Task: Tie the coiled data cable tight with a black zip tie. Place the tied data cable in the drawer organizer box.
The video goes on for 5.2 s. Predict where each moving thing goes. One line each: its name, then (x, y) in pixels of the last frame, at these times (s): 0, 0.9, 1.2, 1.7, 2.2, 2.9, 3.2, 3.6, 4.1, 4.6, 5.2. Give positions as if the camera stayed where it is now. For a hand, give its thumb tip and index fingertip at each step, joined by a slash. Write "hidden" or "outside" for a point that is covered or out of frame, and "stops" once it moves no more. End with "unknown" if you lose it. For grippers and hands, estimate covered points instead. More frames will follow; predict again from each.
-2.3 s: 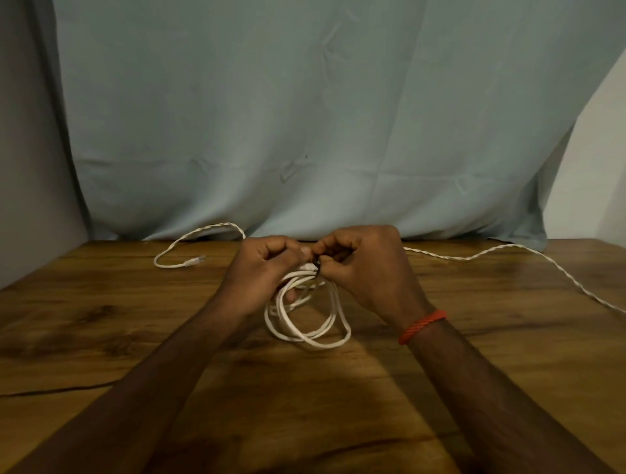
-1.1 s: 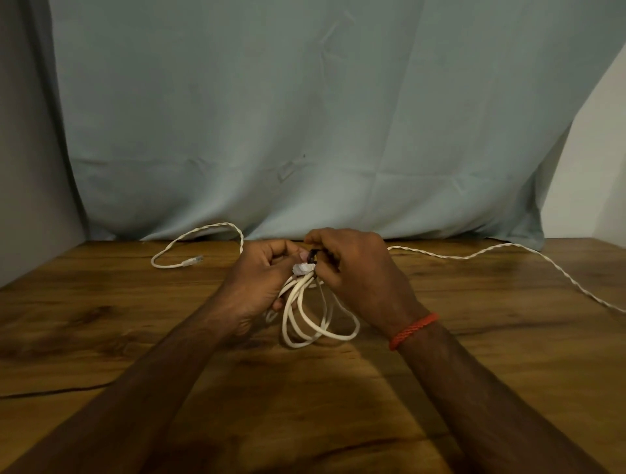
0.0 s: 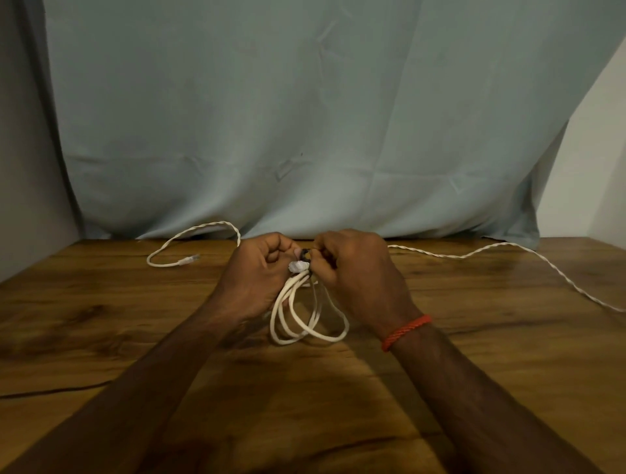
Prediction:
smooth white coiled data cable: (307, 304) (309, 298) (308, 300) (310, 293) (310, 302) (307, 268) (300, 268) (327, 261) outside hidden hidden
left hand: (297, 253)/(303, 260) (297, 250)/(294, 254) (286, 246)/(289, 253) (280, 238)/(290, 251) (280, 220)/(295, 238) (279, 235)/(292, 259) (256, 219)/(277, 255) (299, 227)/(312, 244) outside unknown
right hand: (313, 250)/(318, 255) (326, 250)/(324, 263) (326, 258)/(327, 266) (323, 256)/(324, 261) (297, 250)/(307, 255) (315, 231)/(315, 253) (312, 242)/(308, 251) (350, 225)/(343, 249) outside unknown

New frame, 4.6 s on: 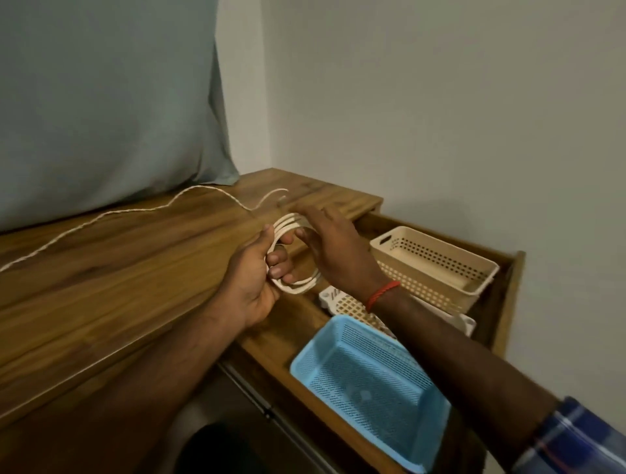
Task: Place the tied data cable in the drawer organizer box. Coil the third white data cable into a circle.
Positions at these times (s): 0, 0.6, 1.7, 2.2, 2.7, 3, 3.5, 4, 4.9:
smooth white coiled data cable: (293, 253) (379, 245) (428, 245) (426, 265) (428, 268) (429, 268) hidden hidden hidden
left hand: (270, 224)/(289, 239) (370, 250)/(369, 257) (417, 237)/(403, 234) (407, 244)/(398, 237) (398, 243)/(390, 232) (376, 238)/(366, 218) (309, 197)/(291, 172) (158, 195)/(138, 171) outside
right hand: (299, 228)/(291, 205) (387, 226)/(382, 216) (440, 251)/(444, 233) (444, 268)/(443, 257) (433, 258)/(438, 252) (419, 239)/(426, 221) (335, 202)/(340, 170) (189, 189)/(188, 158) outside

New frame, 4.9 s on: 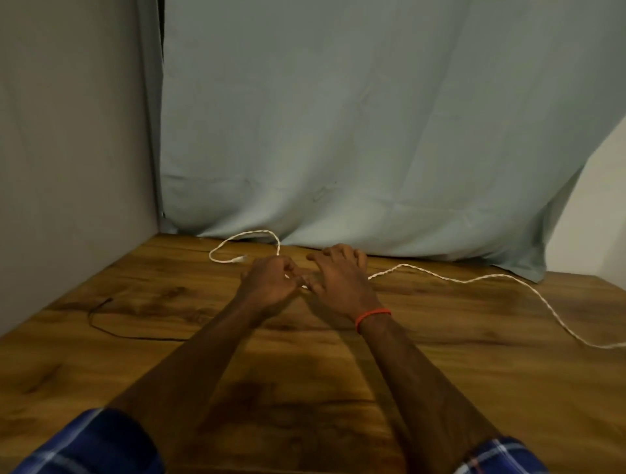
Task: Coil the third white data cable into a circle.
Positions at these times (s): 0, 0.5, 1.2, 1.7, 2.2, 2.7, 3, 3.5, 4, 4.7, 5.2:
twisted white data cable: (401, 265) (394, 267) (398, 269) (385, 272) (373, 271) (387, 270) (425, 285) (341, 248) (296, 261) (310, 291) (305, 289)
left hand: (307, 276)/(299, 282) (279, 275)/(270, 274) (262, 264)/(251, 269) (247, 227)/(254, 256) (236, 231)/(251, 242) (224, 223)/(234, 241) (247, 231)/(243, 245) (292, 257)/(290, 271) (296, 254)/(310, 261) (233, 225)/(243, 233) (251, 227)/(256, 241)
right hand: (306, 277)/(310, 257) (293, 295)/(297, 294) (317, 291)/(322, 301) (301, 258)/(300, 259) (277, 290)/(272, 287) (323, 303)/(340, 308) (341, 280)/(365, 289) (338, 246)/(339, 262) (301, 259)/(303, 253) (292, 300)/(291, 295) (342, 288)/(358, 302)

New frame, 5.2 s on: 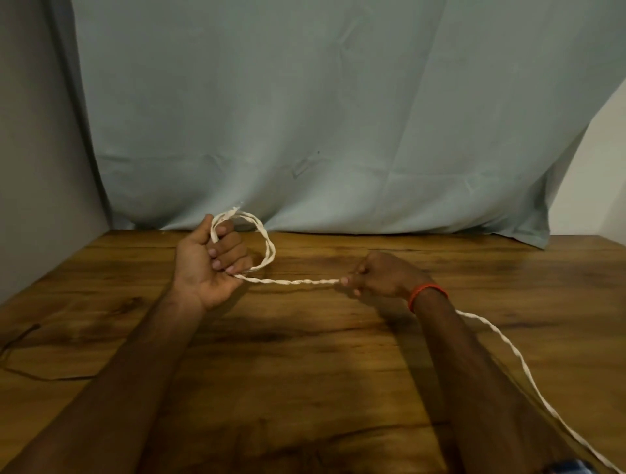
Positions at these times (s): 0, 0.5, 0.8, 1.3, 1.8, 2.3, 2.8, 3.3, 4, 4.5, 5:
twisted white data cable: (293, 281) (310, 275) (290, 279) (265, 266) (242, 263) (287, 265) (270, 260) (267, 264) (280, 262) (275, 261) (228, 251)
left hand: (217, 213)/(224, 232) (295, 243)/(296, 270) (285, 240)/(294, 265) (225, 226)/(235, 239) (183, 214)/(205, 236) (263, 224)/(264, 251) (239, 225)/(240, 247) (240, 226)/(245, 250) (270, 224)/(291, 251) (269, 228)/(298, 251) (173, 221)/(200, 234)
right hand: (338, 279)/(359, 294) (330, 229)/(337, 252) (304, 246)/(305, 266) (283, 304)/(274, 287) (343, 291)/(345, 310) (358, 267)/(375, 265) (366, 208)/(384, 220) (328, 233)/(344, 240) (308, 236)/(295, 203) (278, 252)/(277, 245) (302, 294)/(306, 302)

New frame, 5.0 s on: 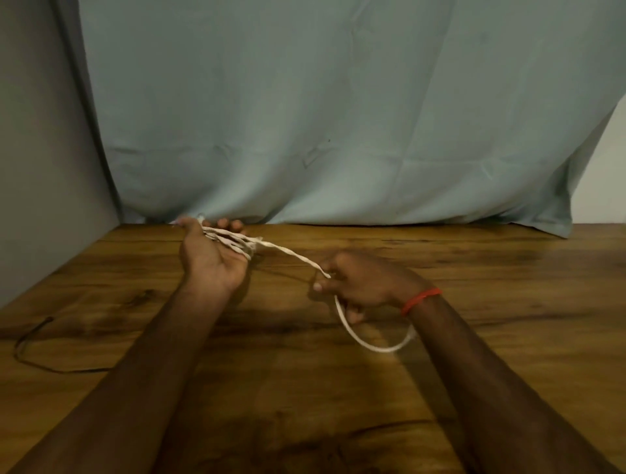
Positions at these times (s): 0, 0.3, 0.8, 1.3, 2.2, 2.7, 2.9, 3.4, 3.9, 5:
twisted white data cable: (240, 241) (241, 238) (252, 234) (272, 239) (278, 242) (229, 224) (223, 226) (245, 231) (283, 250) (313, 277)
left hand: (183, 211)/(211, 224) (183, 208)/(211, 214) (214, 202)/(222, 222) (249, 199)/(246, 228) (255, 199)/(255, 228) (199, 188)/(210, 210) (196, 190)/(205, 213) (223, 192)/(229, 217) (269, 204)/(270, 234) (316, 254)/(302, 263)
right hand: (316, 285)/(320, 293) (322, 278)/(314, 285) (354, 266)/(358, 288) (373, 255)/(419, 261) (382, 208)/(382, 201) (384, 240)/(378, 270) (367, 263)/(378, 278) (378, 224)/(385, 249) (383, 239)/(382, 222) (314, 230)/(308, 207)

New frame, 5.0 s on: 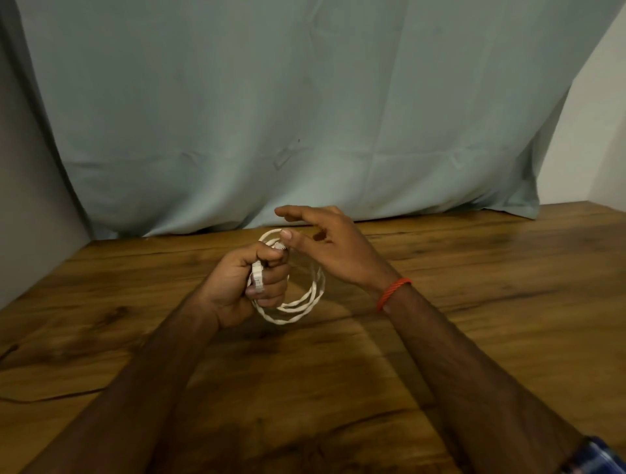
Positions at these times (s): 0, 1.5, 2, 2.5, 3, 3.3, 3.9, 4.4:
twisted white data cable: (287, 279) (287, 267) (289, 265) (277, 252) (287, 258) (284, 257) (282, 264) (293, 267)
left hand: (286, 256)/(273, 266) (280, 220)/(285, 245) (282, 227)/(286, 247) (245, 213)/(251, 238) (258, 217)/(272, 247) (250, 214)/(264, 246) (255, 213)/(271, 247) (261, 218)/(294, 250)
right hand: (284, 232)/(277, 210) (304, 207)/(301, 220) (300, 205)/(302, 217) (290, 219)/(282, 232) (313, 215)/(301, 231) (311, 216)/(299, 231) (282, 227)/(273, 192) (288, 228)/(281, 217)

